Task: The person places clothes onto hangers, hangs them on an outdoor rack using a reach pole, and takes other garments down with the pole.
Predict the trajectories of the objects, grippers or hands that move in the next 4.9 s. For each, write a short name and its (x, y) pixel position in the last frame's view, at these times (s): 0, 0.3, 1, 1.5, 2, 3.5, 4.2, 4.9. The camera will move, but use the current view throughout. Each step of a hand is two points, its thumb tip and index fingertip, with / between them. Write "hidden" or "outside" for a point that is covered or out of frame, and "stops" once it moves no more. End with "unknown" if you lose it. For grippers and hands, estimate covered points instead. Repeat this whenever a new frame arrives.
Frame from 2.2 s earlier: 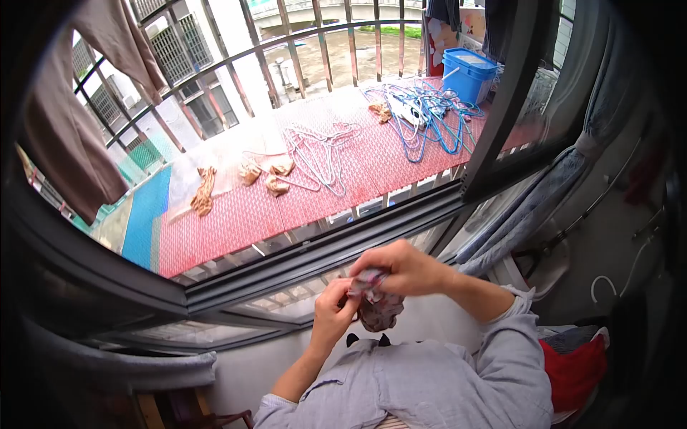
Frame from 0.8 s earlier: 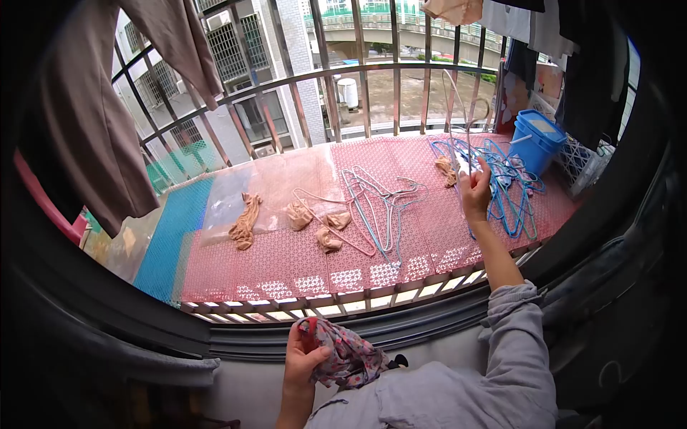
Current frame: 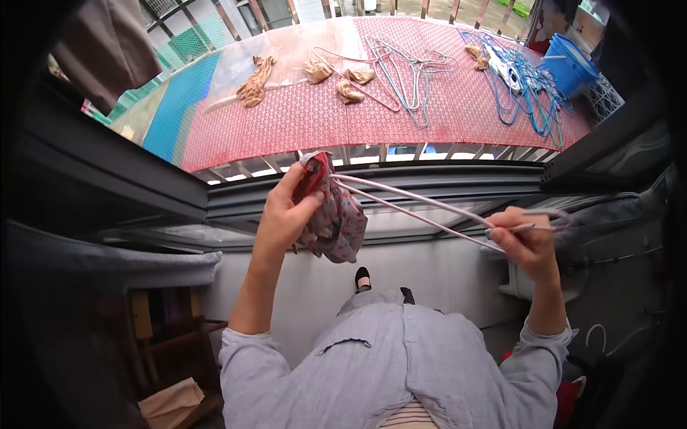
floral garment with red trim: (333, 214) (420, 215) (491, 261) (462, 301) (483, 342) (475, 313) (472, 303) (490, 318)
pale pink hanger: (451, 217) (460, 265) (545, 309) (506, 303) (515, 309) (479, 265) (468, 274) (468, 316)
left hand: (321, 194)/(317, 166) (421, 239)/(431, 227) (448, 240)/(439, 227) (456, 207)/(441, 201) (495, 303)/(505, 274) (433, 277)/(428, 270) (425, 279)/(410, 278) (461, 321)/(458, 306)
right hand: (493, 233)/(491, 225) (478, 278)/(478, 270) (552, 305)/(546, 302) (538, 305)/(529, 303) (528, 307)/(520, 304) (573, 249)/(539, 249) (573, 262)/(532, 261) (542, 295)/(545, 282)

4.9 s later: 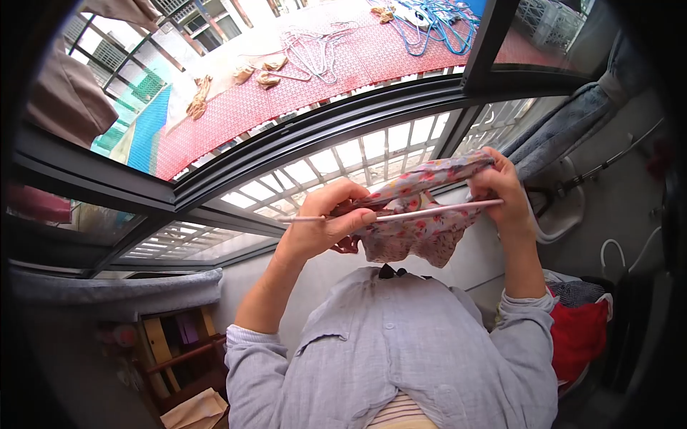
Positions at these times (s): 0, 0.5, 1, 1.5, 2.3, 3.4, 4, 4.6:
floral garment with red trim: (416, 214) (417, 202) (400, 194) (380, 200) (477, 177) (582, 140) (596, 133) (561, 255)
pale pink hanger: (386, 217) (388, 202) (358, 190) (370, 177) (473, 136) (576, 113) (588, 115) (542, 247)
left hand: (372, 219)/(368, 206) (358, 204)/(364, 193) (356, 190)/(356, 178) (373, 170)/(365, 158) (416, 91)/(401, 112) (564, 83)/(558, 89) (580, 106)/(578, 105) (528, 237)/(521, 241)
right hand: (480, 179)/(477, 164) (467, 166)/(476, 164) (446, 160)/(454, 156) (396, 213)/(398, 199) (531, 152)/(535, 145) unknown

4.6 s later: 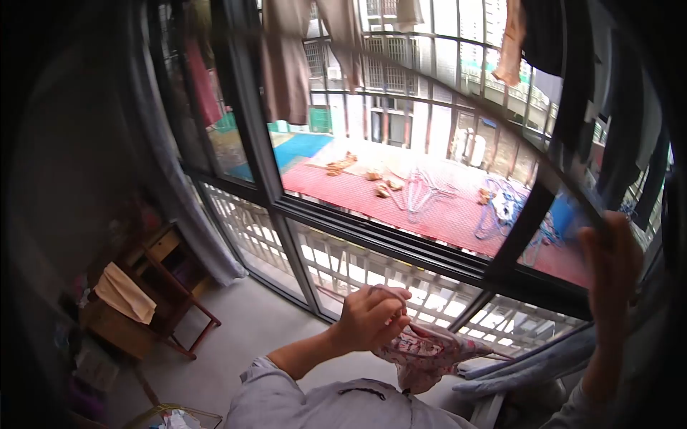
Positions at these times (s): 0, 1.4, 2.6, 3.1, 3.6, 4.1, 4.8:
floral garment with red trim: (427, 354) (260, 280) (188, 212) (188, 199) (188, 199) (195, 192) (189, 201)
pale pink hanger: (413, 332) (253, 270) (187, 208) (188, 194) (190, 192) (187, 173) (190, 180)
metal reach pole: (505, 123) (211, 189) (157, 187) (162, 174) (168, 169) (165, 155) (166, 158)
sliding mesh window screen: (231, 97) (231, 97) (230, 132) (262, 139) (256, 146) (261, 133) (255, 100)
left hand: (406, 318)/(398, 311) (240, 265)/(235, 265) (177, 212)/(175, 211) (176, 195)/(176, 196) (179, 191)/(179, 192) (174, 171)/(176, 173) (175, 180)/(176, 183)
right hand: (587, 238)/(592, 237) (248, 188)/(238, 167) (213, 129)/(215, 117) (243, 127)/(252, 122) (226, 125)/(233, 117) (230, 125)/(240, 115) (249, 144)/(262, 133)

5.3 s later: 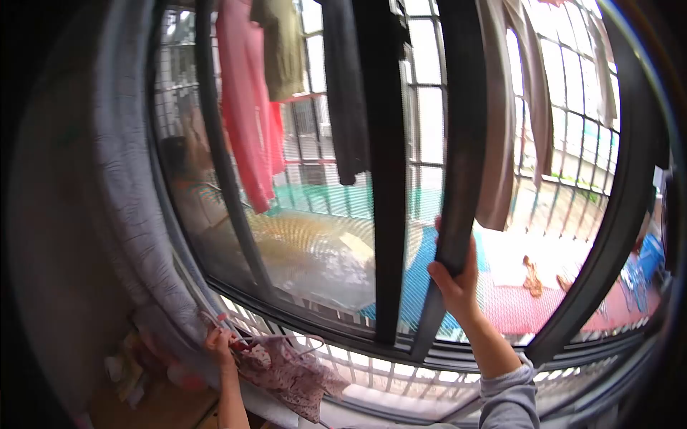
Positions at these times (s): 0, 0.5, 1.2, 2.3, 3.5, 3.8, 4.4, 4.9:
floral garment with red trim: (288, 372) (306, 395) (284, 390) (293, 374) outside outside outside outside
pale pink hanger: (263, 343) (250, 357) (233, 366) (250, 381) (376, 414) (343, 414) (360, 424) outside
metal reach pole: (199, 295) (187, 283) (170, 309) (143, 294) (397, 285) (431, 326) (392, 335) (415, 344)
sliding mesh window screen: (360, 182) (382, 235) (365, 260) (355, 226) hidden hidden hidden hidden
left hand: (225, 332)/(229, 335) (228, 342)/(237, 340) (214, 355)/(222, 353) (220, 361)/(227, 356) (372, 400)/(370, 396) (293, 384)/(304, 378) (325, 355)/(333, 360) (376, 361)/(381, 375)
right hand: (430, 265)/(455, 222) (426, 259)/(429, 235) (448, 265)/(442, 233) (232, 212)/(235, 187) (380, 370)/(361, 364) (398, 394)/(400, 392) (381, 427)/(388, 428) outside

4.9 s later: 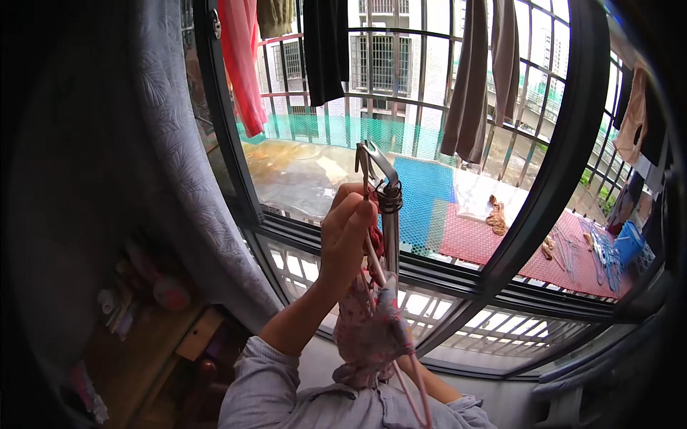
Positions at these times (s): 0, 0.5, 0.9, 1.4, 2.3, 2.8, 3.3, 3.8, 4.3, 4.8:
floral garment with red trim: (367, 322) (398, 189) (389, 92) (387, 4) outside outside stops
pale pink hanger: (378, 273) (441, 73) hidden hidden hidden hidden hidden hidden hidden hidden
metal reach pole: (392, 247) (442, 183) (398, 185) (428, 152) (459, 104) (451, 123) (360, 98) (382, 98) (373, 98) (377, 103)
black trousers: (326, 49) (326, 49) (326, 49) (326, 49) (326, 49) (326, 49) (326, 49) (327, 19) (329, 24) (318, 26)
left hand: (365, 202)/(368, 224) (375, 348)/(356, 320) (406, 275)/(404, 288) (457, 103)/(454, 130) (467, 118)/(457, 102) (461, 183)/(455, 162) (381, 147)/(374, 130) (389, 139)/(388, 126) (376, 126)/(377, 114) (379, 144)/(382, 133)
right hand: (378, 335)/(387, 338) (402, 265)/(411, 266) (411, 279)/(456, 226) (402, 347)/(407, 343) (454, 193)/(458, 174) (436, 255)/(449, 235) (387, 233)/(397, 205) (387, 218)/(404, 195) (376, 209)/(394, 184) (380, 224)/(396, 202)

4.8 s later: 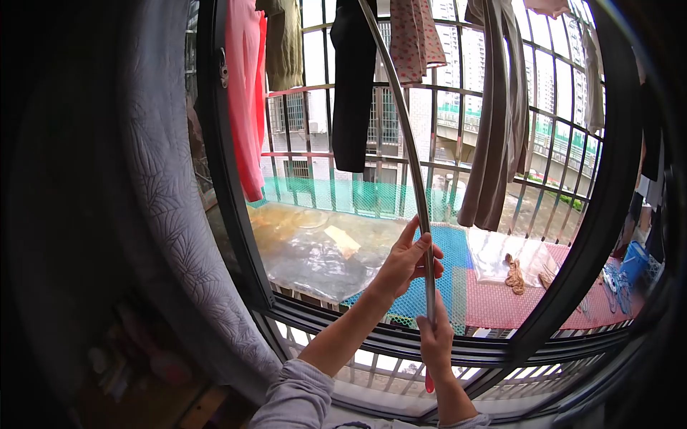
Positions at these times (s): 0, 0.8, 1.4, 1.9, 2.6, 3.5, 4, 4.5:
metal reach pole: (418, 182) (410, 178) (406, 176) (404, 229) (551, 361) outside outside outside
black trousers: (353, 84) (349, 76) (378, 86) (504, 153) (513, 396) hidden hidden hidden
left hand: (426, 235)/(422, 217) (414, 241)/(423, 227) (415, 238)/(425, 220) (443, 345)/(432, 333) outside/(334, 422) unknown
right hand: (421, 318)/(437, 292) (412, 323)/(426, 303) (406, 324)/(423, 304) (448, 309)/(475, 260) (543, 371)/(536, 351) outside outside outside

